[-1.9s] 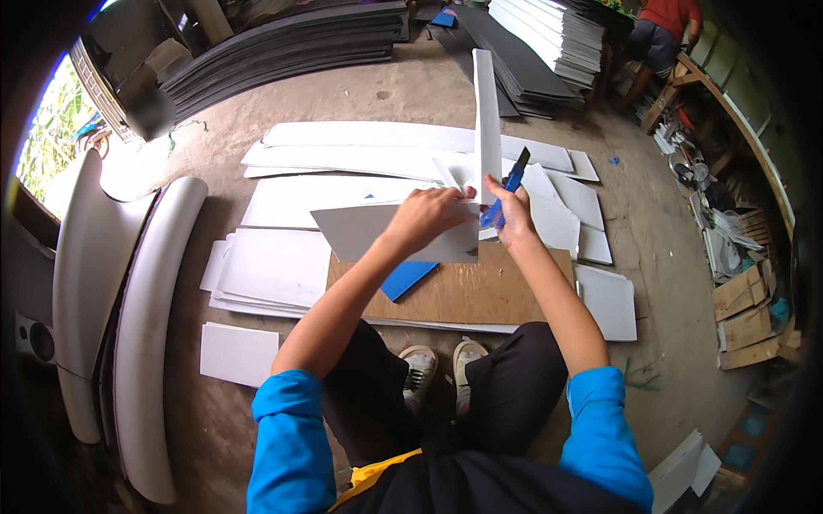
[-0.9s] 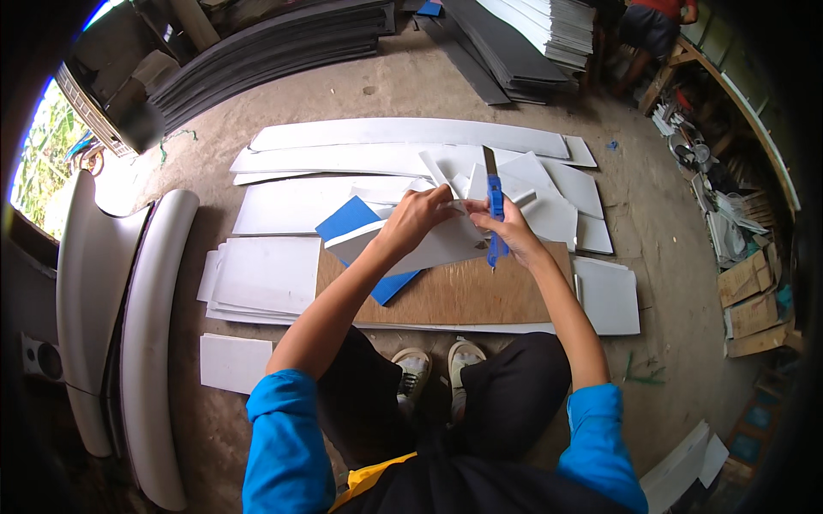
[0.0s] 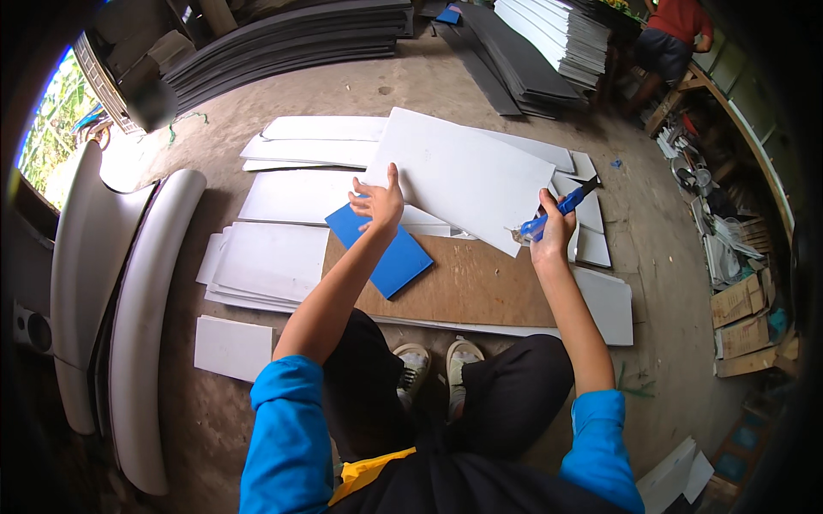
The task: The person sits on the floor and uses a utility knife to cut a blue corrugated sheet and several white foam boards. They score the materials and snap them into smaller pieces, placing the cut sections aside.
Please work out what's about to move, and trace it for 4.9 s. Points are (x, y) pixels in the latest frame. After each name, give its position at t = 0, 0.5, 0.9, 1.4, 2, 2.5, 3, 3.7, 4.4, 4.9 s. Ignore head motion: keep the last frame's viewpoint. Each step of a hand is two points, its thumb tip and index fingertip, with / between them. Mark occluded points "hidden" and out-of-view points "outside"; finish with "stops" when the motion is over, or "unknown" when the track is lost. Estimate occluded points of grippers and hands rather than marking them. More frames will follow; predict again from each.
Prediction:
blue utility knife: (561, 208) (525, 191) (473, 210) (475, 207) (475, 197) (502, 184) (503, 188) (470, 219) (477, 242) (474, 242)
white foam board panel: (460, 177) (418, 196) (418, 202) (416, 197) (428, 207) (449, 218) (435, 235) (436, 263) (424, 252) (422, 252)
left hand: (396, 163)/(352, 185) (376, 154)/(396, 172) (388, 155)/(412, 174) (383, 146)/(408, 161) (396, 160)/(417, 177) (407, 170)/(414, 192) (423, 188)/(414, 211) (420, 147)/(431, 167) (348, 129)/(372, 158) (352, 128)/(374, 143)
right hand: (542, 192)/(555, 197) (520, 195)/(513, 200) (476, 217)/(485, 212) (474, 216)/(484, 211) (477, 203)/(481, 204) (480, 189)/(484, 200) (481, 206)/(496, 190) (454, 249)/(463, 216) (474, 252)/(484, 244) (470, 253)/(484, 246)

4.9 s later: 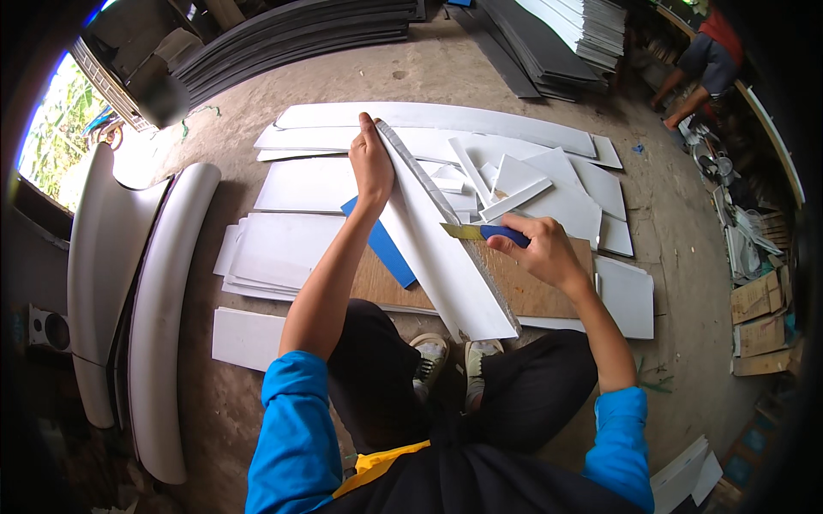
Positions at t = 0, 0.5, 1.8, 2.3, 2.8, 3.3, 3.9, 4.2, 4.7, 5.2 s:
blue utility knife: (492, 233) (490, 225) (510, 226) (508, 226) (492, 227) (493, 221) (491, 223) (494, 216) stops
white foam board panel: (440, 242) (453, 249) (440, 251) (438, 251) (458, 263) (461, 259) (461, 266) (473, 270) (456, 272) (465, 269)
left hand: (362, 116)/(386, 130) (381, 121)/(406, 142) (371, 118)/(396, 150) (371, 118)/(399, 148) (409, 121)/(417, 164) (403, 121)/(425, 151) (414, 125)/(432, 163) (431, 129)/(453, 159) (428, 121)/(449, 161) (425, 123)/(448, 146)
right hand: (487, 246)/(503, 236) (483, 239)/(501, 232) (506, 235)/(518, 229) (501, 240)/(514, 235) (490, 236)/(507, 230) (489, 233)/(505, 224) (485, 236)/(504, 226) (488, 228)/(503, 222) stops

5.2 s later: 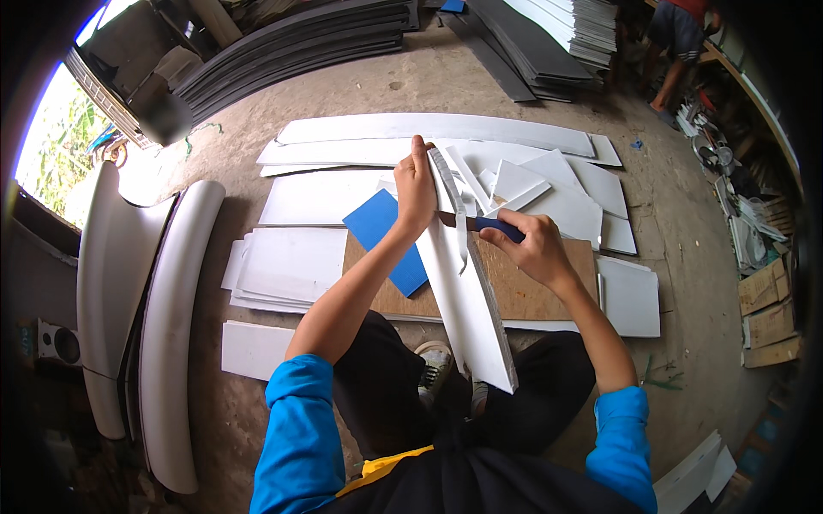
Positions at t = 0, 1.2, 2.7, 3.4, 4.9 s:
blue utility knife: (486, 225) (489, 223) (530, 197) (548, 172) (504, 181)
white foam board panel: (460, 276) (451, 272) (428, 267) (494, 216) (484, 191)
left hand: (414, 135)/(439, 156) (404, 128)/(431, 163) (443, 160)/(438, 188) (481, 191)/(470, 172) (480, 176)/(471, 165)
right hand: (480, 237)/(497, 226) (482, 234)/(501, 229) (504, 213)/(515, 212) (529, 188)/(537, 198) (511, 190)/(519, 216)

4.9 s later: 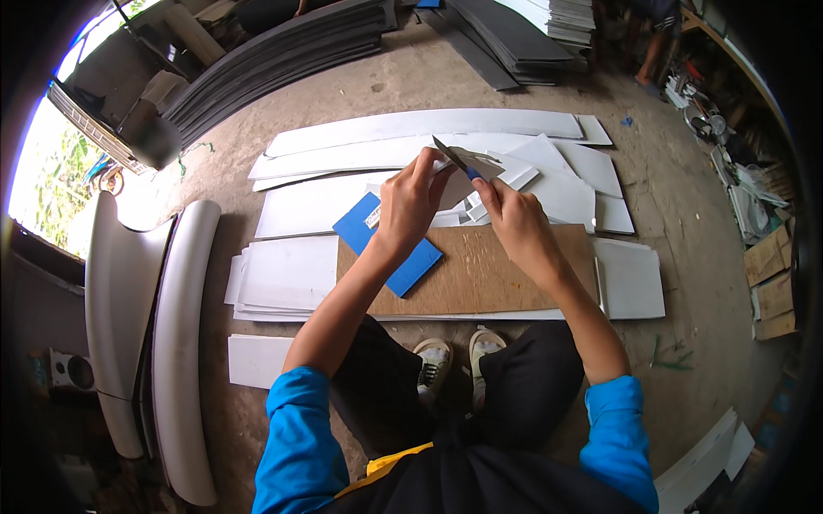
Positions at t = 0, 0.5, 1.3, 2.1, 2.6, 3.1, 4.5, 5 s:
blue utility knife: (471, 173) (471, 170) (468, 181) (487, 187) (476, 212) (448, 231) (444, 220) (454, 217)
white foam board panel: (453, 186) (450, 185) (417, 179) (448, 234) (412, 269) (413, 282) (437, 299) (435, 297)
left hand: (447, 171)/(436, 161) (455, 178)/(446, 168) (435, 170)/(425, 162) (416, 177)/(411, 160) (367, 149)/(385, 176) (374, 138)/(401, 169) (401, 144)/(425, 180) (391, 144)/(426, 167)
right hand: (477, 182)/(492, 207) (478, 177)/(490, 204) (479, 195)/(473, 180) (458, 217)/(482, 201) (477, 226)/(490, 217) (447, 250)/(466, 232) (443, 238)/(472, 225) (450, 235)/(479, 221)

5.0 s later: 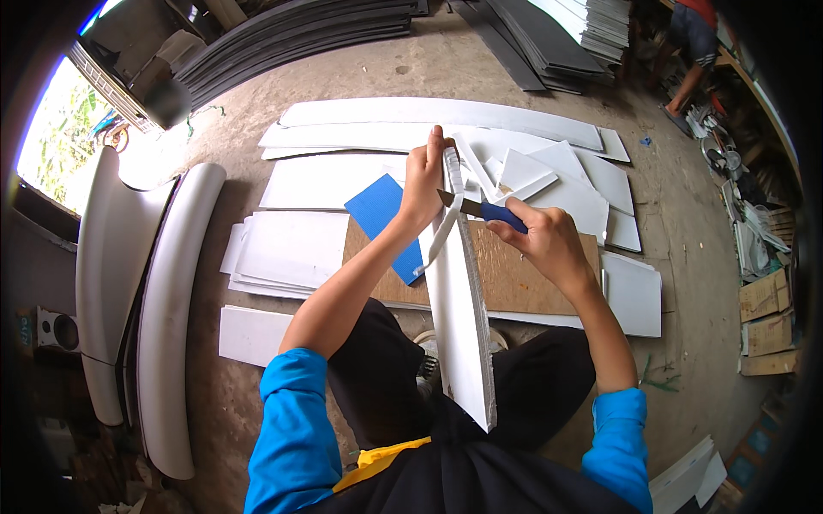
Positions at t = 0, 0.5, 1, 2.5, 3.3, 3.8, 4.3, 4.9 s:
blue utility knife: (490, 212) (501, 204) (492, 204) (502, 189) (502, 189) (512, 204) (504, 198) (502, 190)
white foam board panel: (458, 290) (466, 292) (473, 295) (454, 276) (463, 295) (474, 281) (452, 278) (473, 297)
left hand: (435, 126)/(464, 156) (442, 124)/(465, 162) (456, 136)/(479, 166) (440, 123)/(463, 161) (469, 148)/(471, 186) (470, 153)/(462, 186) (442, 140)/(449, 179) (463, 150)/(469, 191)
right hand: (487, 230)/(512, 219) (493, 224)/(516, 212) (490, 218)/(508, 204) (499, 200)/(522, 203) (500, 197)/(521, 208) (521, 179)/(520, 220) (508, 206)/(512, 215) (498, 198)/(514, 208)

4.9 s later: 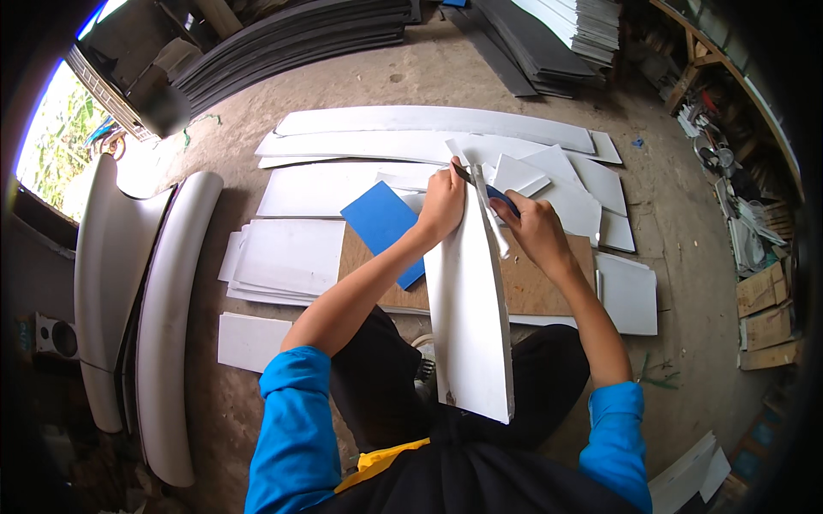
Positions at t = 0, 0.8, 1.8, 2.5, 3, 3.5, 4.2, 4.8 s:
blue utility knife: (492, 193) (501, 196) (542, 248) (524, 274) stops
white foam board panel: (468, 298) (472, 306) (414, 262) (395, 216) (278, 282) (248, 345) stops
left hand: (455, 156)/(461, 196) (464, 169)/(474, 204) (384, 192)/(362, 208) (355, 256)/(358, 258) (304, 317)/(276, 320) (282, 368)/(261, 373) (338, 307)/(320, 292) (444, 264)/(444, 247)
right hand: (489, 202)/(506, 211) (498, 201)/(512, 211) (533, 252)/(543, 244) (493, 225)/(491, 235) (335, 260)/(347, 237) (291, 319)/(281, 299) (471, 222)/(468, 215) (543, 262)/(545, 255)

